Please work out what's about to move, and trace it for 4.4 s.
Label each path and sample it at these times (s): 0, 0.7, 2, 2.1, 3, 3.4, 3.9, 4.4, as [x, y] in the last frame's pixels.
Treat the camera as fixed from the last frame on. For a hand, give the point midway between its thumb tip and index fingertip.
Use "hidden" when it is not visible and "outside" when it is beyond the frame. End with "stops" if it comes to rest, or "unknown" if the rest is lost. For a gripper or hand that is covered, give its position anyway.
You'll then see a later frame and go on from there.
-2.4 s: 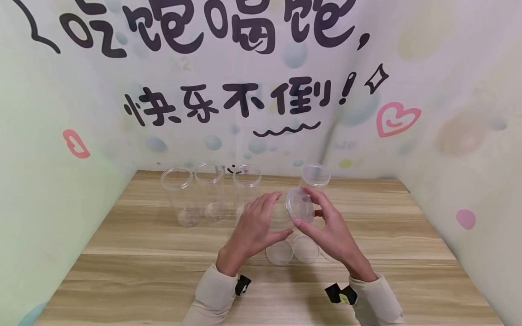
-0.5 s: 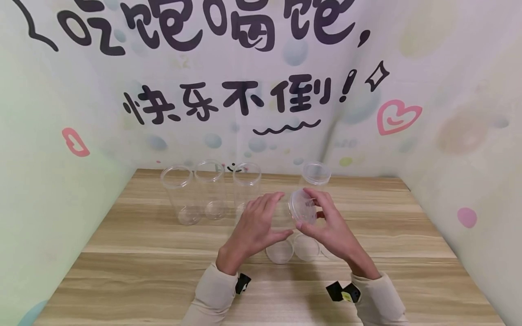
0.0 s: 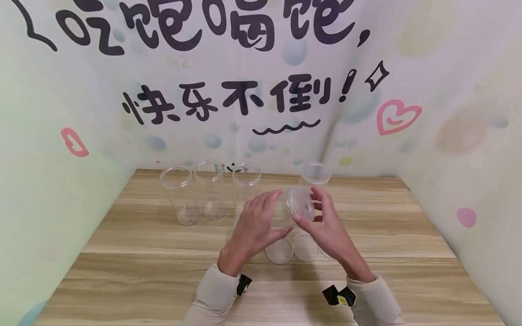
clear plastic jar: [275, 213] [275, 215] [273, 212] [273, 212] [277, 206] [282, 199] [282, 192] [280, 193]
clear round plastic lid: [301, 205] [303, 207] [310, 203] [310, 203] [317, 208] [322, 210] [322, 221] [330, 237]
left hand: [286, 211] [288, 213] [284, 212] [284, 211] [284, 204] [285, 195] [283, 189] [280, 188]
right hand: [302, 201] [300, 205] [307, 201] [308, 201] [317, 209] [321, 210] [320, 220] [320, 229]

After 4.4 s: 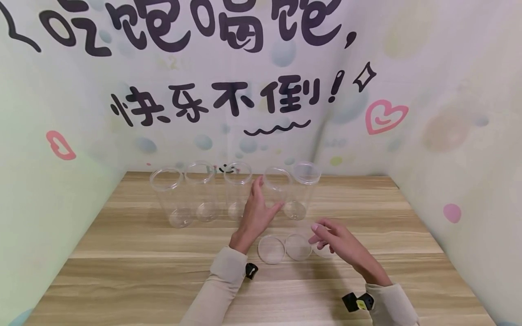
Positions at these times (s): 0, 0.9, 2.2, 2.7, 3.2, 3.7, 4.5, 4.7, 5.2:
clear plastic jar: [272, 193] [263, 194] [265, 183] stops
clear round plastic lid: [321, 235] [312, 268] [309, 270] [308, 270] stops
clear plastic jar: [299, 194] [299, 194] [299, 194] [317, 191] [326, 192] [334, 202] [290, 213] [283, 216] [288, 217]
clear round plastic lid: [305, 173] [305, 173] [305, 173] [318, 171] [331, 169] [333, 178] [294, 198] [290, 201] [294, 204]
left hand: [271, 188] [261, 186] [309, 174] [316, 172] [328, 173] [332, 180] [293, 204] [288, 206] [288, 206]
right hand: [311, 228] [306, 255] [303, 264] [304, 268] [304, 268] [303, 268] [304, 245] [306, 223] [292, 205]

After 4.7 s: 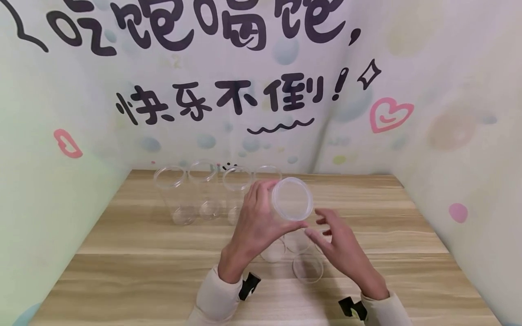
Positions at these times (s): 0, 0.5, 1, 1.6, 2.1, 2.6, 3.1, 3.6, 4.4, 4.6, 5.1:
clear plastic jar: [282, 213] [284, 214] [280, 216] [280, 217] [277, 217] [272, 217] [278, 211] [275, 210] [272, 209] stops
clear round plastic lid: [292, 199] [296, 203] [299, 205] [299, 206] [295, 205] [299, 206] [310, 201] [306, 201] stops
right hand: [308, 222] [294, 204] [293, 204] [293, 207] [294, 205] [296, 204] [307, 198] [303, 198] [307, 195] [308, 197] [303, 199]

